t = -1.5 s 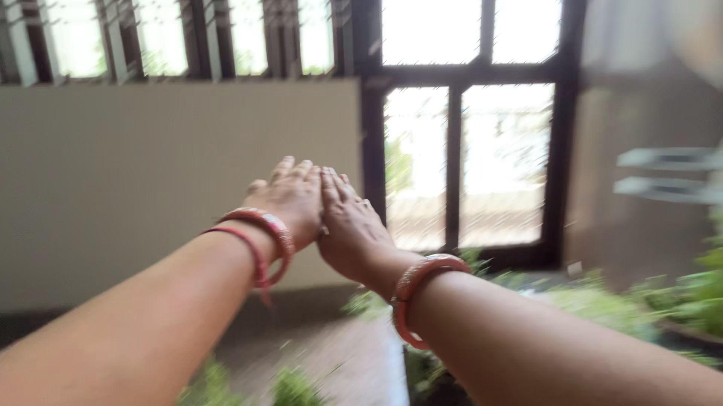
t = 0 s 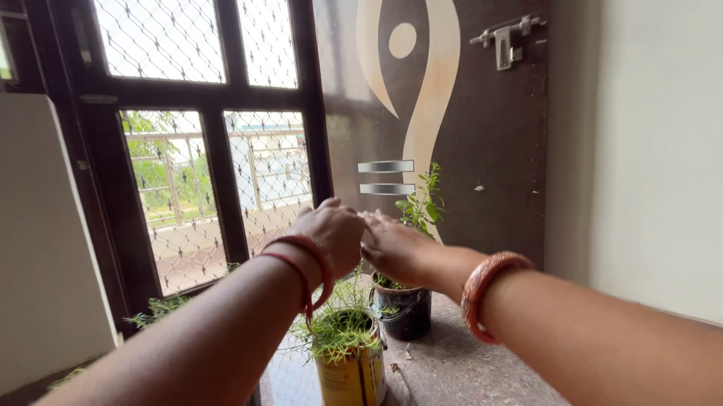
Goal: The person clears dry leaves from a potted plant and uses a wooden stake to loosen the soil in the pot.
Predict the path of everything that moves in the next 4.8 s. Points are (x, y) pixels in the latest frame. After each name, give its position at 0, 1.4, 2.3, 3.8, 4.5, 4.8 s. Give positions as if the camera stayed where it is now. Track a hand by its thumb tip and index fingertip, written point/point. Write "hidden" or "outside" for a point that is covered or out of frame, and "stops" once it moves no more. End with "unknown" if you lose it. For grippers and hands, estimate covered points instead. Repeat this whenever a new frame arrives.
dark bucket pot with leafy basil plant: (404, 295) (431, 293) (472, 335) (491, 371) stops
wooden stake: hidden outside outside outside outside (420, 398)
left hand: (346, 246)/(353, 237) (421, 303)/(419, 302) (458, 370)/(461, 362) (412, 387)/(413, 380) outside outside
right hand: (358, 241)/(364, 214) (446, 294)/(436, 295) (491, 363)/(480, 358) (442, 379)/(429, 376) outside outside

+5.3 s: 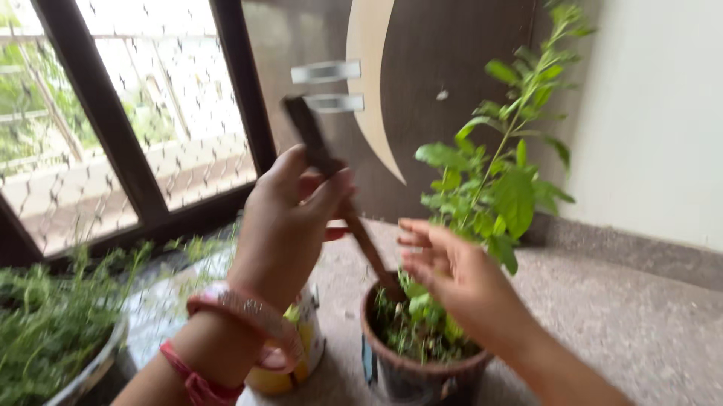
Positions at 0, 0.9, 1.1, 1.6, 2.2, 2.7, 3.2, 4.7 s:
dark bucket pot with leafy basil plant: (427, 327) (443, 316) (424, 327) (419, 312) (455, 294) (461, 289) (428, 315) (434, 310)
wooden stake: (342, 203) (554, 176) (414, 180) (437, 164) (395, 253) (402, 253) (411, 248) (405, 261)
left hand: (347, 172)/(346, 168) (384, 285)/(393, 276) (379, 278)/(385, 269) (369, 282)/(378, 272) (373, 282)/(383, 273) (376, 282)/(386, 274) (384, 281)/(386, 277) (378, 284)/(387, 281)
right hand: (405, 262)/(402, 224) (546, 170)/(536, 174) (400, 208)/(380, 210) (388, 222)/(391, 188) (380, 275)/(387, 257) (388, 266)/(393, 250) (388, 266)/(400, 254) (389, 272)/(393, 255)

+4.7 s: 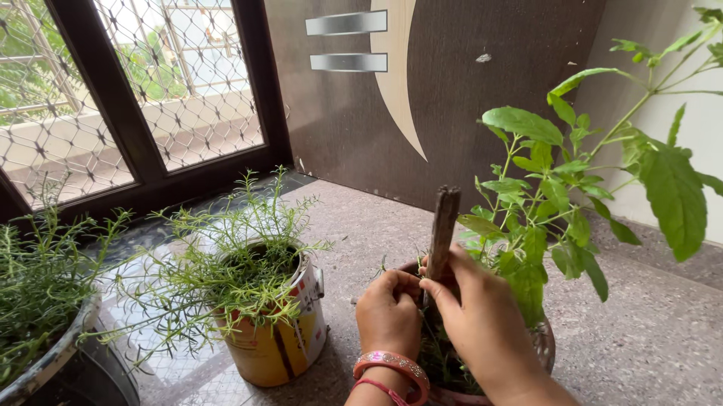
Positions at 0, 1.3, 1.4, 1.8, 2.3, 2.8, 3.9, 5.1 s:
wooden stake: (437, 259) (453, 217) (447, 203) (387, 206) (407, 261) (409, 261) (428, 228) (612, 215)
left hand: (404, 287)/(415, 284) (421, 275)/(427, 239) (435, 269)/(432, 234) (415, 246)/(404, 234) (428, 285)/(414, 277) (428, 281)/(420, 273) (492, 278)/(480, 258) (491, 361)/(483, 347)
right hand: (426, 278)/(433, 257) (430, 252)/(435, 221) (431, 241)/(432, 204) (621, 249)/(608, 225) (534, 323)/(525, 314) (534, 341)/(531, 324) (551, 330)/(536, 308) (548, 293)/(543, 295)

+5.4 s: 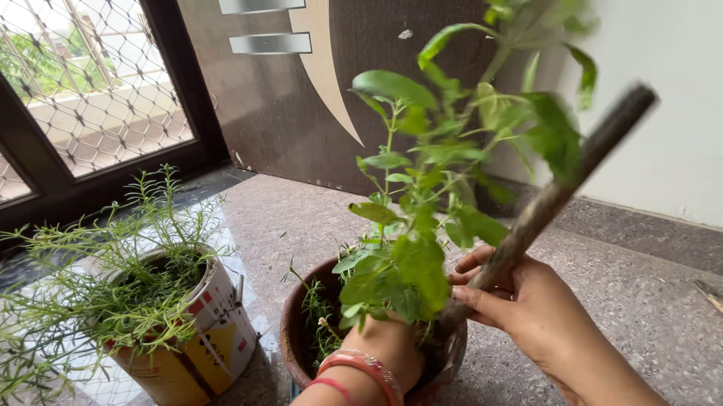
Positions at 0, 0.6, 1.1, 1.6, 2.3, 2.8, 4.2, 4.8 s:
wooden stake: (531, 226) (493, 260) (471, 275) (463, 284) (523, 250) (520, 250) (488, 258) (494, 252)
left hand: (418, 359)/(397, 333) (426, 328)/(417, 314) (425, 327)/(405, 313) (430, 325)/(413, 315) (419, 329)/(406, 306) (419, 315)/(412, 297) (398, 339)/(397, 327) (399, 353)/(399, 346)
right hand: (459, 288)/(463, 273) (459, 285)/(466, 284) (432, 299)/(441, 288) (434, 298)/(443, 289) (476, 271)/(476, 267) (478, 274)/(477, 266) (447, 283)/(458, 277) (445, 276)/(457, 270)

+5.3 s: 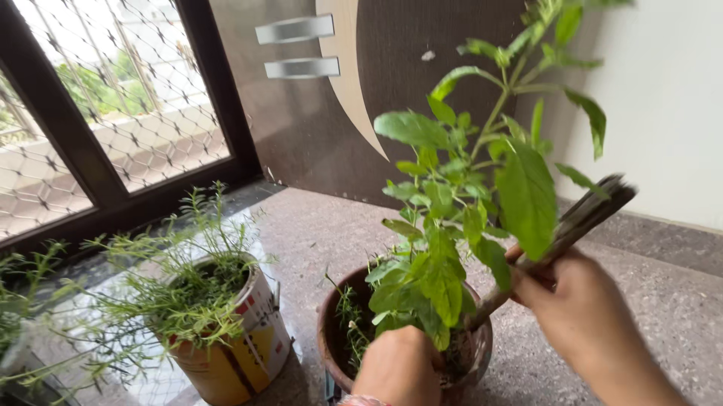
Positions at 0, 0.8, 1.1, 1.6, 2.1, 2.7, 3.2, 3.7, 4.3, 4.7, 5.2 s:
wooden stake: (542, 255) (504, 274) (506, 272) (513, 271) (643, 176) (228, 118) (318, 218) (353, 258) (349, 249) (349, 233) (364, 234)
left hand: (421, 365)/(428, 366) (433, 347)/(435, 337) (429, 355)/(446, 347) (435, 347)/(452, 336) (510, 299)/(476, 268) (285, 195)/(273, 184) (342, 265)/(334, 250) (369, 294)/(364, 276) (367, 279)/(365, 266) (376, 262)/(368, 250) (381, 260)/(372, 249)
right hand: (504, 276)/(515, 283) (467, 294)/(477, 283) (469, 292)/(477, 285) (469, 286)/(478, 279) (515, 223)/(531, 200) (535, 238)/(529, 230) (492, 292)/(487, 290) (474, 312)/(467, 295) (476, 319)/(466, 301) (474, 319)/(461, 297) (470, 319)/(461, 300)

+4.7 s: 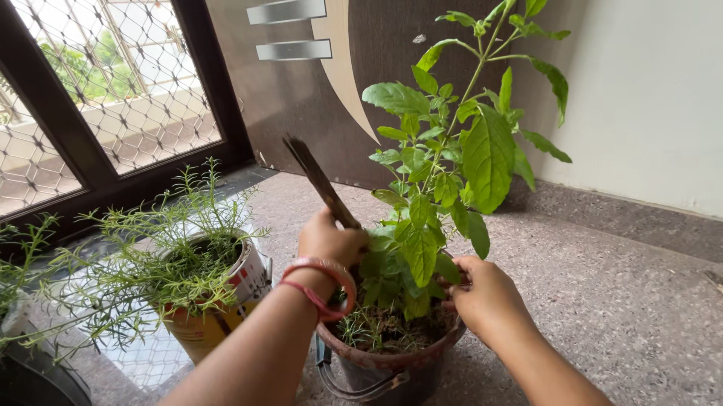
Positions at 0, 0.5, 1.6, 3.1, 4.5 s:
wooden stake: (339, 211) (353, 212) (352, 223) (341, 237) (323, 228)
left hand: (365, 238)/(357, 227) (369, 237)/(361, 227) (377, 237)/(364, 238) (366, 274)/(356, 262) (350, 259)/(342, 249)
right hand: (455, 289)/(444, 270) (452, 290)/(444, 273) (455, 293)/(448, 271) (454, 291)/(445, 294) (407, 320)/(409, 314)

